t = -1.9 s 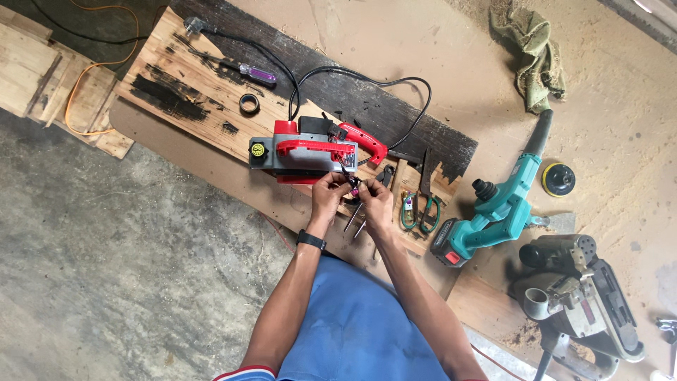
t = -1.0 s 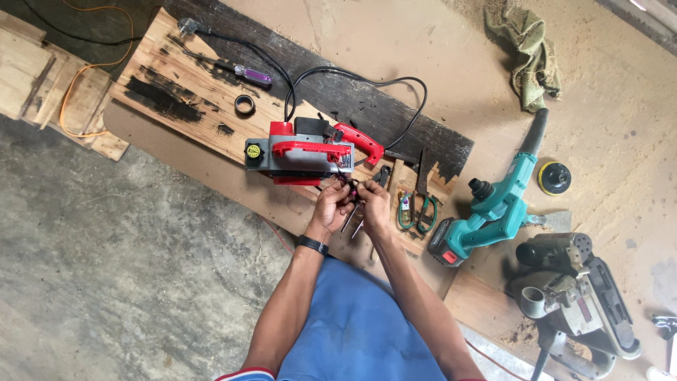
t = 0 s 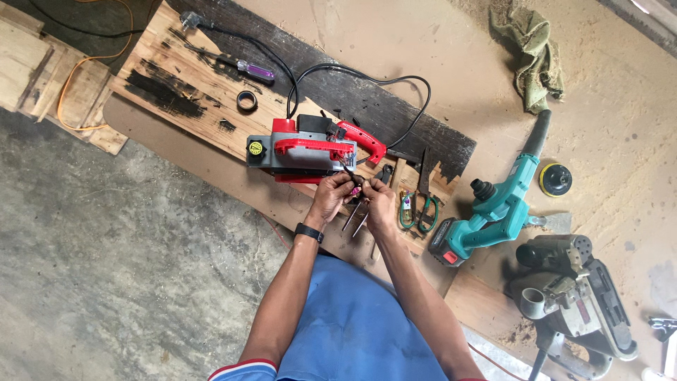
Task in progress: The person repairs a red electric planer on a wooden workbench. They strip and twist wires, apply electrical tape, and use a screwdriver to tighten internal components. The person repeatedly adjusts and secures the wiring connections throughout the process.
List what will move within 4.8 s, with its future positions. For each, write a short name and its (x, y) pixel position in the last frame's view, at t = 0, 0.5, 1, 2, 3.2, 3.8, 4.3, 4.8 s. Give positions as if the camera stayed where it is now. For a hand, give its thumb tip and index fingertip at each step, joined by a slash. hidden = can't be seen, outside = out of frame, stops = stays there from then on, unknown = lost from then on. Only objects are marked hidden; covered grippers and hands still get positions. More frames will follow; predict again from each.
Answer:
thin black planer wires: (353, 178) (356, 175) (353, 179) (353, 178) (357, 165) (362, 166) (358, 175) (352, 174)
left hand: (357, 183)/(355, 182) (348, 181)/(345, 180) (352, 181)/(352, 184) (354, 177)/(356, 179) (362, 169)/(362, 170) (359, 167)/(356, 169) (361, 176)/(357, 177) (351, 170)/(349, 173)
right hand: (362, 180)/(359, 183) (366, 182)/(363, 184) (360, 183)/(358, 184) (361, 181)/(358, 182) (362, 179)/(366, 174) (361, 176)/(362, 173) (393, 210)/(412, 185) (405, 205)/(414, 186)

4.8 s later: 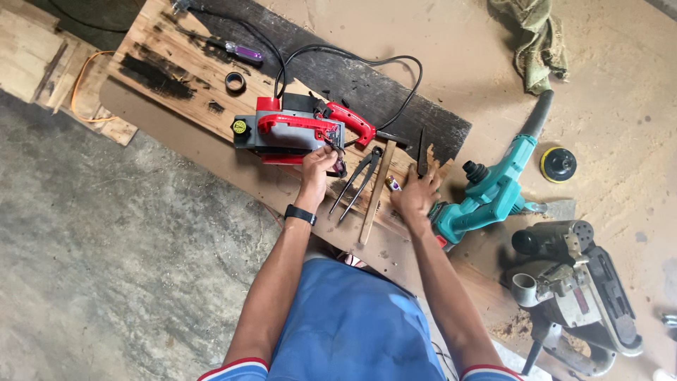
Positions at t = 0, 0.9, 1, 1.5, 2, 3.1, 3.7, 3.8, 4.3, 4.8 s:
red and grey electric planer: (287, 132) (282, 123) (273, 124) (278, 122) (282, 127) stops
purple lighter: (338, 168) (366, 168) (364, 179) (310, 174) (322, 155) (337, 153) (336, 155) (337, 154) (333, 157) (328, 166)
thin black planer wires: (338, 155) (333, 145) (330, 144) (335, 151) (338, 144) (338, 138) (338, 140) (340, 141) (344, 148) (346, 147)
left hand: (337, 151)/(335, 153) (328, 149)/(331, 144) (326, 145)/(333, 133) (333, 152)/(335, 145) (336, 146)/(335, 144) (333, 142)/(336, 141) (332, 144)/(339, 142) (334, 145)/(342, 143) stops
right hand: (396, 189)/(406, 169) (371, 173)/(368, 170) (368, 188)/(367, 180) (335, 173)/(314, 182) (339, 155)/(327, 165) (350, 156)/(333, 157) (352, 157)/(333, 157) (352, 157)/(334, 158) (349, 155)/(330, 157) (353, 166)/(326, 171)

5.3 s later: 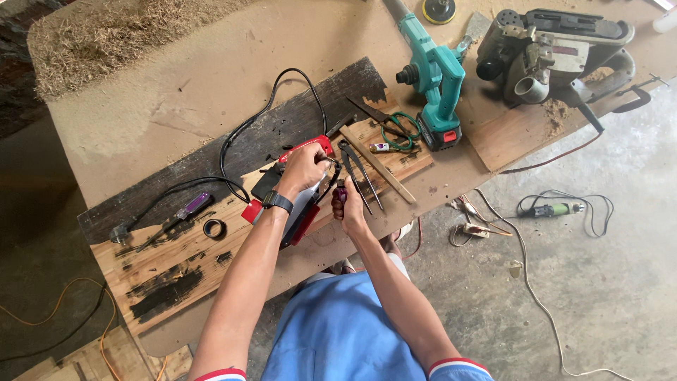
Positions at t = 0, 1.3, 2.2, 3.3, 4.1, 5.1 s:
purple lighter: (341, 195) (386, 132) hidden (375, 126) stops
thin black planer wires: (332, 163) (335, 167) (337, 171) (335, 170) (334, 170) (322, 174)
left hand: (327, 164)/(325, 161) (290, 171)/(287, 162) (328, 168)/(332, 176) (325, 175)/(333, 179) (327, 172)/(332, 177) (316, 174)/(313, 173)
right hand: (349, 174)/(340, 199) (383, 134)/(386, 130) (360, 141)/(349, 130) (339, 173)/(337, 169) (344, 172)/(335, 159) (324, 171)/(323, 169)

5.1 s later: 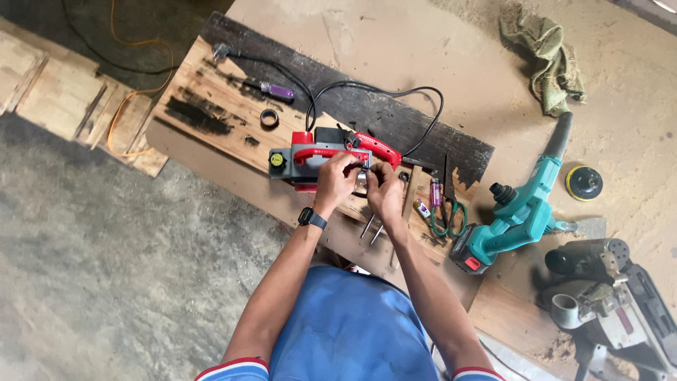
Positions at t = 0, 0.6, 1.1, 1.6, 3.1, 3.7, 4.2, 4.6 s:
left hand: (360, 167)/(359, 164) (353, 161)/(353, 157) (348, 162)/(348, 159) (361, 173)/(359, 178) (346, 169)/(346, 167) (358, 171)/(360, 168) stops
right hand: (367, 171)/(367, 169) (359, 164)/(359, 163) (361, 171)/(362, 168) (355, 188)/(361, 166) (361, 174)/(364, 171) stops

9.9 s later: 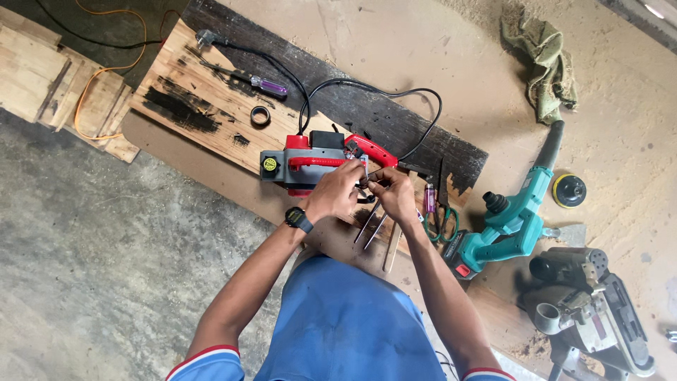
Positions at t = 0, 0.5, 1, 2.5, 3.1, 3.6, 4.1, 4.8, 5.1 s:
thin black planer wires: (365, 183) (367, 184) (367, 186) (366, 185) (365, 186) (364, 179) (362, 179) (366, 167) (365, 169)
left hand: (359, 192)/(362, 182) (358, 190)/(365, 179) (365, 189)/(363, 186) (362, 188)/(359, 182) (360, 190)/(360, 184) (360, 181)/(361, 179) (354, 181)/(359, 182) (361, 171)/(360, 175) (362, 176)/(361, 173)
right hand: (369, 185)/(369, 181) (367, 189)/(366, 185) (369, 190)/(367, 188) (368, 186)/(369, 183) (371, 191)/(367, 188) (368, 179)/(366, 178) (364, 183)/(366, 175) (367, 171)/(367, 172) (371, 172)/(371, 173)

